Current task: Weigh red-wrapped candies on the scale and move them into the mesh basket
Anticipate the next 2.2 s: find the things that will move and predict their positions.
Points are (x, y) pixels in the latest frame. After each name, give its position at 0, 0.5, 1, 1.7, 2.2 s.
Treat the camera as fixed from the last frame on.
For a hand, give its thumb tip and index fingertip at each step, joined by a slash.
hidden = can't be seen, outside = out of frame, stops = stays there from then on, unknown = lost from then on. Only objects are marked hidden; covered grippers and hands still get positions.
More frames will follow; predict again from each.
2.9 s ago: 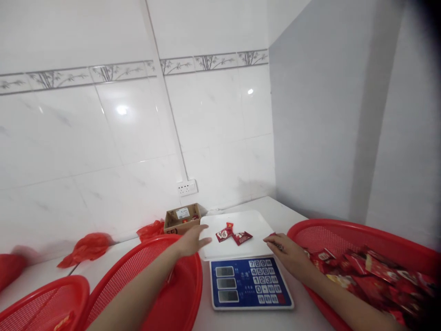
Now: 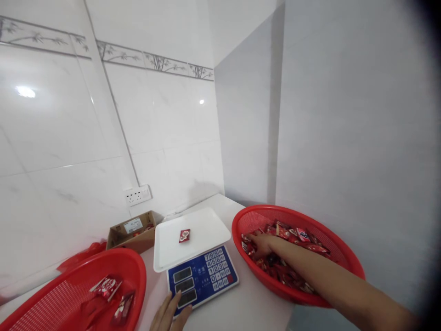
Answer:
bunch of small red candies: hidden (257, 231) (232, 218) (199, 226) (190, 237)

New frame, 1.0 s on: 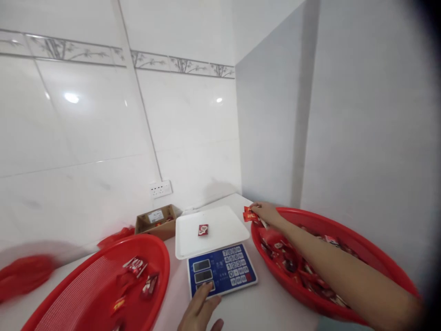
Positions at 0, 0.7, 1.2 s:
bunch of small red candies: (251, 216) (216, 222) (208, 230)
right hand: (252, 208)/(248, 210) (216, 216)/(215, 214) (204, 219)/(202, 220)

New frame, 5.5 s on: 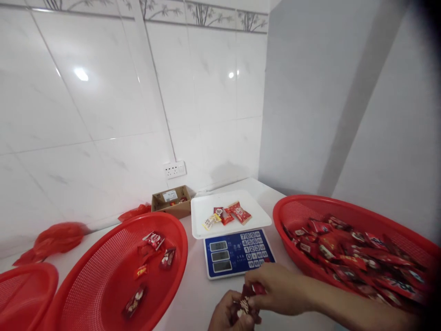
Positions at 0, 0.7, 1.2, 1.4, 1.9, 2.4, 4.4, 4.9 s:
large dark red snack packet: (246, 302) (230, 235) (226, 222) stops
red candy packet with white logo: hidden hidden hidden hidden hidden (231, 208) (219, 213) (219, 213)
red mesh basket: (121, 279) (121, 279) (121, 279) (121, 279) (121, 279) (121, 279) hidden outside
red mesh basket: (21, 302) (21, 302) (21, 302) (21, 302) (21, 302) (21, 302) hidden (119, 288)
right hand: (255, 302)/(252, 294) (235, 235)/(238, 242) (261, 207)/(260, 204) (287, 204)/(286, 204) (294, 218)/(290, 211) (234, 203)/(232, 201) (267, 219)/(261, 213) (266, 220)/(261, 214)

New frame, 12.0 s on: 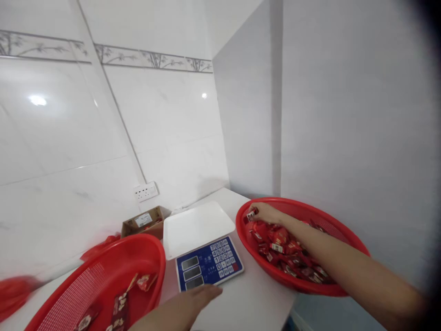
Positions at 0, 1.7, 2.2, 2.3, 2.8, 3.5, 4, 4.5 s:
handful of red candies: (252, 215) (193, 233) stops
bunch of red candy packets: hidden hidden hidden hidden (251, 233) (226, 237) (234, 235) (224, 240)
left hand: outside/(221, 284) (186, 224)/(185, 223) (157, 258)/(162, 247) (159, 254)/(163, 242) (161, 258)/(165, 246) (201, 241)/(201, 231) (186, 231)/(183, 221) (178, 236)/(179, 233)

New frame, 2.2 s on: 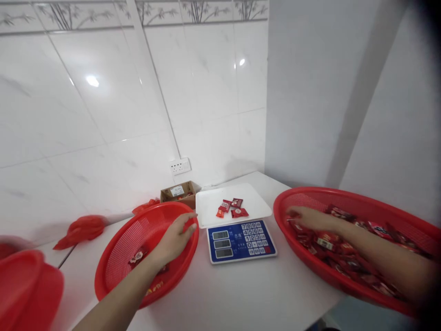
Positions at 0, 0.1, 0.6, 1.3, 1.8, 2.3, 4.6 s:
bunch of red candy packets: hidden hidden (293, 221) (265, 219) (273, 219) (262, 222) hidden
left hand: (195, 224)/(198, 215) (197, 220)/(200, 211) (200, 224)/(202, 215) (237, 217)/(236, 209) (219, 206)/(216, 196) (214, 209)/(214, 206) (114, 254)/(99, 240)

